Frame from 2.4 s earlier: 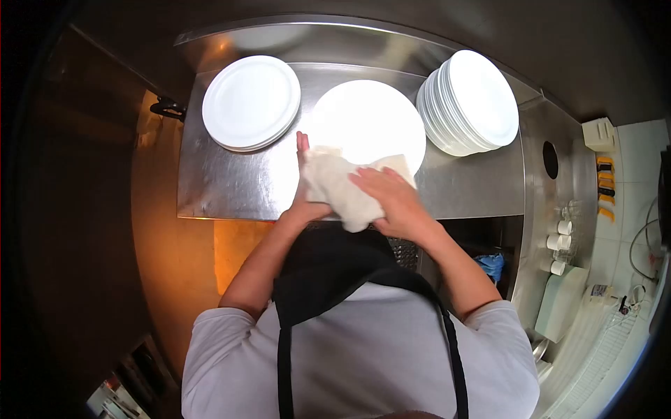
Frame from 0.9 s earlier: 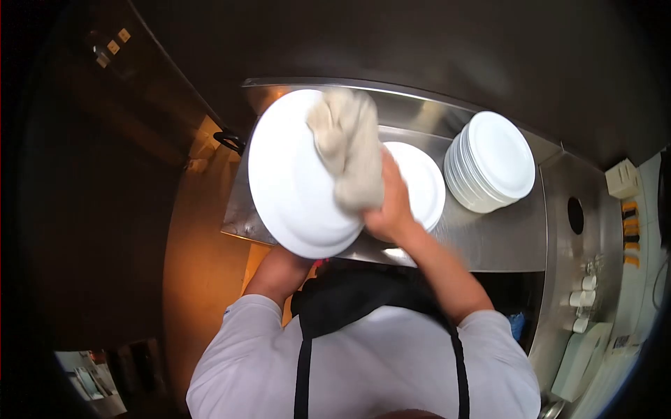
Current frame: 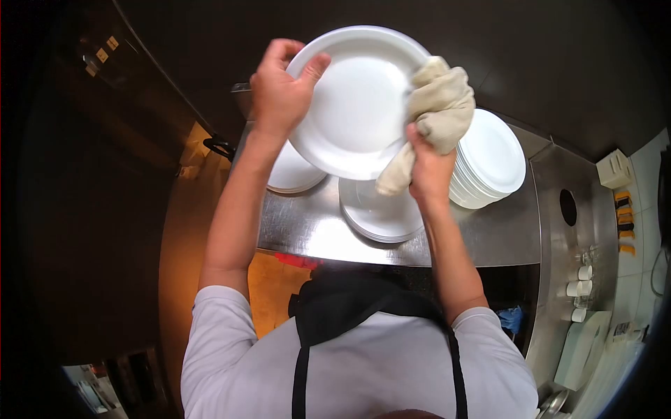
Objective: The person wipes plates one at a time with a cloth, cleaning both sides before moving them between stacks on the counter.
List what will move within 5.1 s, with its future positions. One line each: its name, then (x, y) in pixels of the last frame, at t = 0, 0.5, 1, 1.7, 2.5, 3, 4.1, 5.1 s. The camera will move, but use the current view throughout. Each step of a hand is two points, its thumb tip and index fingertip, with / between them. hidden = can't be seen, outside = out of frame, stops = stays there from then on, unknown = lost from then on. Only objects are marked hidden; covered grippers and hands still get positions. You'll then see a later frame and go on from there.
beige cloth: (438, 110) (435, 108) (430, 46) (402, 161) (355, 175) (412, 169) (369, 154) (452, 140)
white round plate: (362, 103) (360, 129) (318, 173) (274, 162) (293, 149) stops
white round plate: (384, 201) (384, 201) (384, 201) (384, 201) (384, 201) (384, 201) (384, 201) (416, 157)
left hand: (324, 54)/(304, 49) (329, 167)/(334, 152) (280, 187)/(271, 154) (254, 175)/(239, 167) (377, 239)/(375, 227) (385, 236)/(381, 221) (387, 231)/(340, 185) (370, 116)/(361, 132)
right hand: (412, 125)/(418, 115) (407, 131)/(420, 109) (416, 71)/(422, 50) (397, 184)/(415, 146) (358, 202)/(350, 159) (423, 197)/(421, 162) (363, 176)/(371, 140) (441, 177)/(447, 161)

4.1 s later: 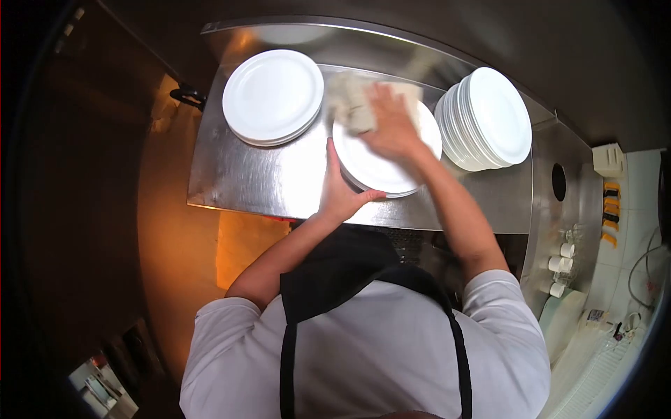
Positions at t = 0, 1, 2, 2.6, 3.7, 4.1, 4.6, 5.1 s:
beige cloth: (365, 103) (480, 106) (306, 144) (461, 83) (459, 28) (436, 91) (365, 163) (370, 181)
white round plate: (387, 142) (410, 112) (306, 196) (382, 59) (283, 122) (251, 114) (274, 89) (273, 93)
left hand: (384, 194)/(330, 138) (374, 60)/(359, 77) (323, 119)/(343, 132) (345, 30)/(308, 5) (247, 142)/(236, 121) (229, 136)/(215, 127) (248, 113)/(210, 116) (302, 154)/(312, 133)
right hand: (357, 128)/(368, 87) (464, 147)/(469, 127) (335, 157)/(341, 99) (434, 92)/(447, 78) (439, 50)/(447, 34) (443, 99)/(447, 82) (377, 194)/(364, 150) (387, 209)/(375, 166)

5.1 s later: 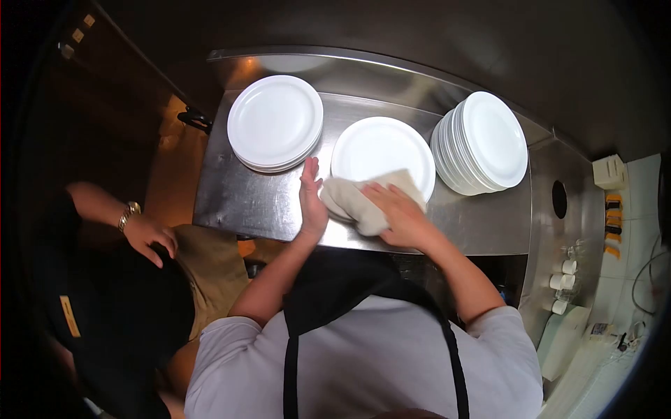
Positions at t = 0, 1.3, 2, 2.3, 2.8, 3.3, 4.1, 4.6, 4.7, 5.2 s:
beige cloth: (362, 201) (424, 158) (341, 210) (359, 161) (363, 151) (467, 105) (411, 25) (424, 126) (396, 134) (389, 137)
white round plate: (383, 164) (398, 160) (350, 128) (303, 160) (321, 160) (412, 75) (336, 160) (251, 134) (257, 129) (271, 116)
left hand: (298, 175)/(309, 157) (374, 120)/(354, 110) (340, 139)/(352, 151) (335, 131)/(352, 145) (321, 94)/(339, 115) (370, 87)/(314, 19) (300, 156)/(292, 122) (239, 151)/(221, 140) (246, 146)/(225, 137) (261, 136)/(224, 142)
right hand: (378, 227)/(366, 187) (417, 178)/(441, 159) (334, 247)/(366, 165) (335, 201)/(347, 155) (342, 211)/(348, 164) (442, 104)/(448, 97) (404, 77)/(422, 35) (423, 149)/(436, 120) (391, 156)/(399, 121) (391, 160)/(395, 126)

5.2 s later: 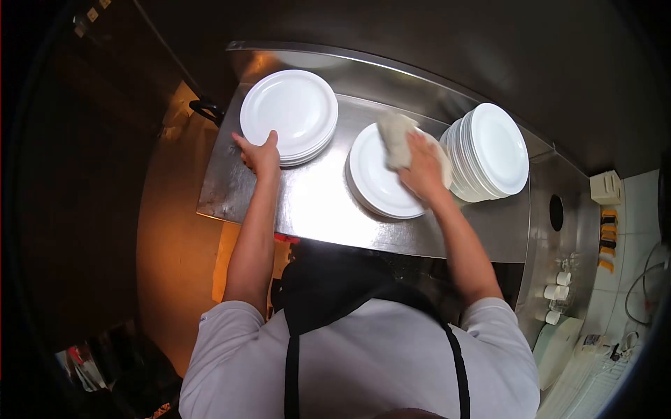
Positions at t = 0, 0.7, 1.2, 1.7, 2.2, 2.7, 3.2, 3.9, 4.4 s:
beige cloth: (403, 144) (372, 167) (429, 166) (459, 171) (389, 196) (311, 234) (363, 218) (450, 132) (431, 172)
white round plate: (395, 169) (395, 169) (406, 168) (420, 164) (346, 138) (330, 139) (330, 118) (417, 99) (408, 203)
left hand: (273, 133)/(234, 136) (330, 132)/(327, 112) (382, 134)/(376, 126) (391, 122)/(377, 121) (385, 153)/(383, 151) (339, 149)/(348, 155) (347, 105)/(358, 116) (386, 146)/(386, 130) (387, 193)/(401, 164)
right hand: (403, 166)/(410, 133) (350, 189)/(353, 150) (428, 186)/(450, 171) (451, 187)/(472, 174) (366, 234)/(385, 186) (326, 267)/(336, 200) (347, 281)/(371, 185) (432, 132)/(442, 121) (455, 155)/(445, 136)

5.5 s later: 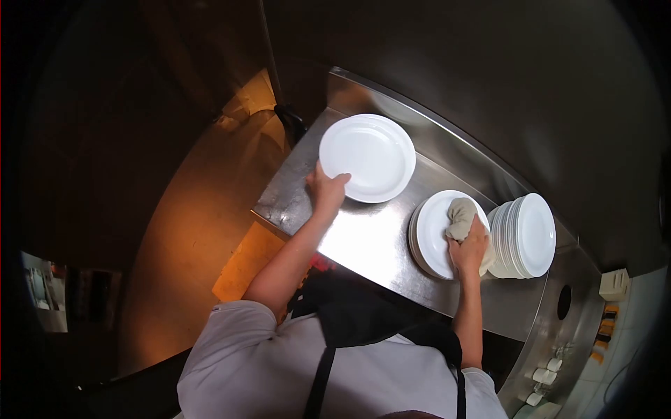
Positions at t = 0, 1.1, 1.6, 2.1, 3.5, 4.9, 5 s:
beige cloth: (462, 220) (339, 158) (388, 131) (397, 223) (462, 217) (484, 270) (479, 260)
white round plate: (365, 160) (364, 152) (362, 158) (369, 155) (391, 168) stops
white round plate: (449, 234) (449, 234) (449, 234) (449, 234) (449, 234) (455, 200) (432, 226)
left hand: (347, 176)/(323, 157) (354, 186)/(332, 156) (347, 177)/(320, 160) (349, 178)/(325, 161) (432, 251)/(425, 217) (453, 182)/(445, 192) (445, 192)/(448, 208)
right hand: (451, 236)/(475, 214) (340, 181)/(338, 149) (380, 134)/(397, 122) (390, 223)/(403, 211) (454, 236)/(475, 213) (463, 290)/(502, 260) (474, 273)/(499, 244)

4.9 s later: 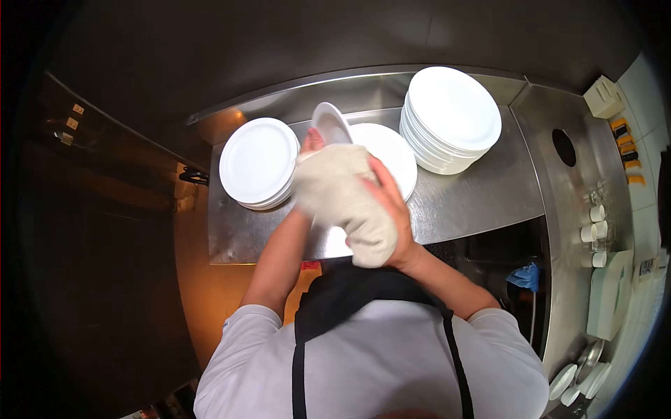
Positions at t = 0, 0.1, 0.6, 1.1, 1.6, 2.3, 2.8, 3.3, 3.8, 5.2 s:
beige cloth: (346, 199) (311, 199) (274, 173) (290, 131) (394, 141) (501, 254) (389, 168) (307, 222) (364, 164) (366, 170)
white round plate: (333, 141) (331, 178) (310, 216) (309, 211) (343, 112) (425, 209) (387, 205) (239, 149) (238, 181) (260, 158)
left hand: (306, 132)/(320, 142) (309, 145)/(334, 152) (293, 166)/(324, 171) (282, 146)/(314, 151) (275, 91)/(268, 84) (376, 199)/(394, 178) (339, 178)/(356, 151) (217, 171)/(207, 163) (226, 200)/(215, 199) (345, 200)/(314, 185)
right hand: (340, 233)/(360, 175) (318, 214)/(325, 166) (278, 210)/(274, 153) (296, 201)/(298, 146) (384, 148)/(411, 117) (490, 259)/(545, 242) (408, 173)/(397, 122) (304, 231)/(305, 205) (362, 177)/(367, 162) (371, 198)/(371, 158)

